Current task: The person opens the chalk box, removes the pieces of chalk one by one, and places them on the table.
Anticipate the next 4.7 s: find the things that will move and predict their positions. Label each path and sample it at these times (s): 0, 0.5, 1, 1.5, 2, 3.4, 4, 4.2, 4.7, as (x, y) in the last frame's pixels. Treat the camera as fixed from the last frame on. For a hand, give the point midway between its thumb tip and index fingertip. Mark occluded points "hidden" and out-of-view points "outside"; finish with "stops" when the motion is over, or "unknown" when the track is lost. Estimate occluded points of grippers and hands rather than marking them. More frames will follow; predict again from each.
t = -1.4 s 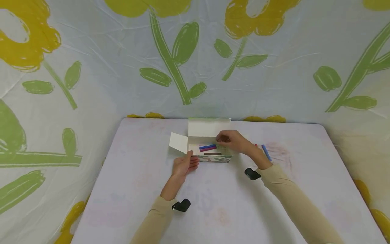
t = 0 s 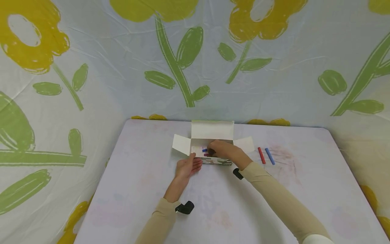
magenta chalk: (207, 155) (206, 155) (214, 146) (228, 141) (244, 133) (272, 154) stops
right hand: (217, 156) (217, 156) (220, 150) (233, 140) (250, 130) (280, 152) (279, 143) (277, 139) (263, 131)

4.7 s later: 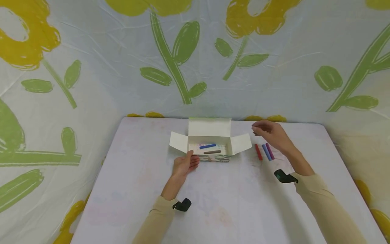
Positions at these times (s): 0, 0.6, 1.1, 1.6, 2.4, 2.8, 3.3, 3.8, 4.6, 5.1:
brown chalk: (212, 152) (212, 152) (212, 152) (212, 152) (210, 152) (219, 150) (231, 137) (249, 133) (271, 143) (277, 153)
right hand: (260, 128) (233, 134) (219, 144) (214, 151) (214, 152) (220, 146) (235, 132) (255, 126) (279, 136) (282, 146)

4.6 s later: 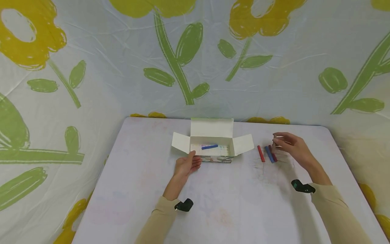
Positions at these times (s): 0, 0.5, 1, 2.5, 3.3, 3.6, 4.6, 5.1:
brown chalk: (274, 144) (279, 155) (278, 157) stops
right hand: (282, 138) (285, 148) (282, 151) (258, 130) (227, 142) (220, 147) (213, 155) (214, 151)

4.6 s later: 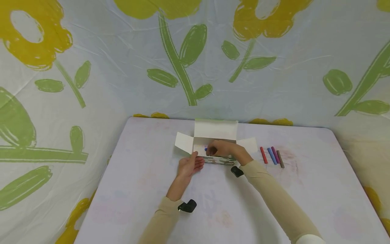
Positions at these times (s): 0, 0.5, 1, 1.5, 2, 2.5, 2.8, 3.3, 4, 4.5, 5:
pink chalk: hidden hidden (230, 149) (244, 141) (264, 141) (268, 152) (270, 156) stops
right hand: (216, 156) (217, 152) (228, 142) (249, 131) (270, 130) (274, 141) (274, 146) (271, 148) (270, 139) (260, 132) (245, 132)

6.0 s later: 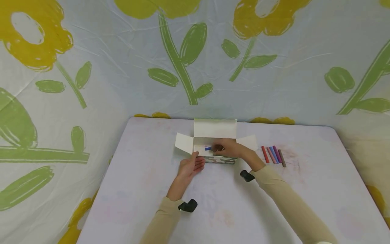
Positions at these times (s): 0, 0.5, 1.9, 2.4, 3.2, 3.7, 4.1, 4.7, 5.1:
yellow chalk: hidden hidden (231, 146) (244, 141) (272, 146) (283, 155) (287, 161) stops
right hand: (220, 152) (219, 155) (235, 138) (250, 132) (279, 136) (291, 145) (294, 152) (293, 149) (292, 141)

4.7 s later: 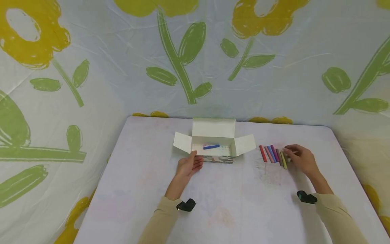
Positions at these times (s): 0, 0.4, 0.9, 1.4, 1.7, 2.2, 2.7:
right hand: (291, 148) (290, 141) (281, 134) (263, 129) (251, 131) (232, 141) (220, 151)

